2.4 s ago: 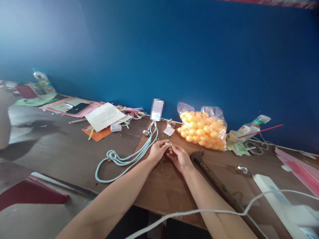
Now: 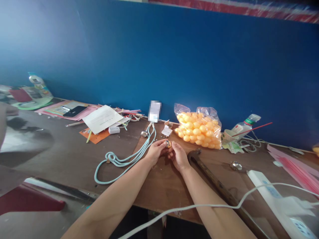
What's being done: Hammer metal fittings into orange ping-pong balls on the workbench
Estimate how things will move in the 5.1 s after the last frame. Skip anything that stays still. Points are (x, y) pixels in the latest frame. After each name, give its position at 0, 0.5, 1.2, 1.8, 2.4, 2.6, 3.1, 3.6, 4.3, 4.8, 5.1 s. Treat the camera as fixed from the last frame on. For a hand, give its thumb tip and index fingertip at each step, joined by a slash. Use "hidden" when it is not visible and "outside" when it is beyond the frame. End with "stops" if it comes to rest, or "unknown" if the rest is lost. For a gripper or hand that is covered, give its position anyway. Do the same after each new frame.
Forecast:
orange ball with shiny metal fitting: (168, 144) (167, 145) (154, 135) (155, 136) (156, 136) (157, 136) (159, 138) (160, 139) stops
left hand: (168, 142)/(169, 140) (167, 142)/(169, 141) (154, 133)/(154, 133) (155, 133)/(155, 133) (155, 133)/(155, 133) (155, 134)/(157, 134) (157, 135)/(157, 132) (157, 136)/(159, 135) (158, 137)/(160, 136) stops
right hand: (173, 141)/(170, 144) (170, 143)/(169, 143) (174, 142)/(173, 143) (168, 143)/(169, 143) (165, 143)/(164, 144) (167, 139)/(168, 141) (164, 140)/(163, 139) stops

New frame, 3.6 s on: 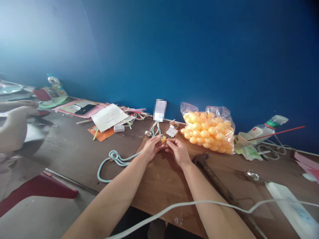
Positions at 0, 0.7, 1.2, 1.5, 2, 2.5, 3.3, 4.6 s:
right hand: (168, 141)/(167, 140) (168, 141)/(167, 140) (167, 141)/(168, 141) (167, 141)/(168, 141) (162, 147)/(161, 145) (160, 147)/(161, 148) (161, 147)/(162, 147) (169, 139)/(169, 138)

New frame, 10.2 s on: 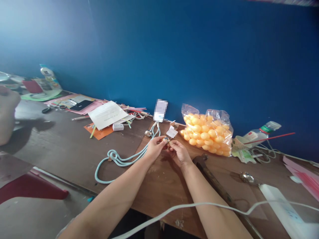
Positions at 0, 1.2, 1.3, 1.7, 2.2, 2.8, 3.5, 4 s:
orange ball with shiny metal fitting: (166, 141) (168, 141) (168, 141) (168, 141) (167, 141) (161, 139) (164, 139) (161, 136)
left hand: (169, 140)/(168, 138) (170, 140)/(170, 138) (170, 140)/(169, 138) (168, 139)/(169, 138) (170, 142)/(171, 139) (163, 136)/(160, 135) (164, 138)/(163, 136) (160, 135)/(160, 135)
right hand: (169, 142)/(171, 144) (170, 141)/(172, 143) (170, 141)/(172, 143) (175, 138)/(173, 142) (170, 140)/(170, 141) (173, 141)/(171, 141) (169, 141)/(168, 144) (168, 141)/(168, 140)

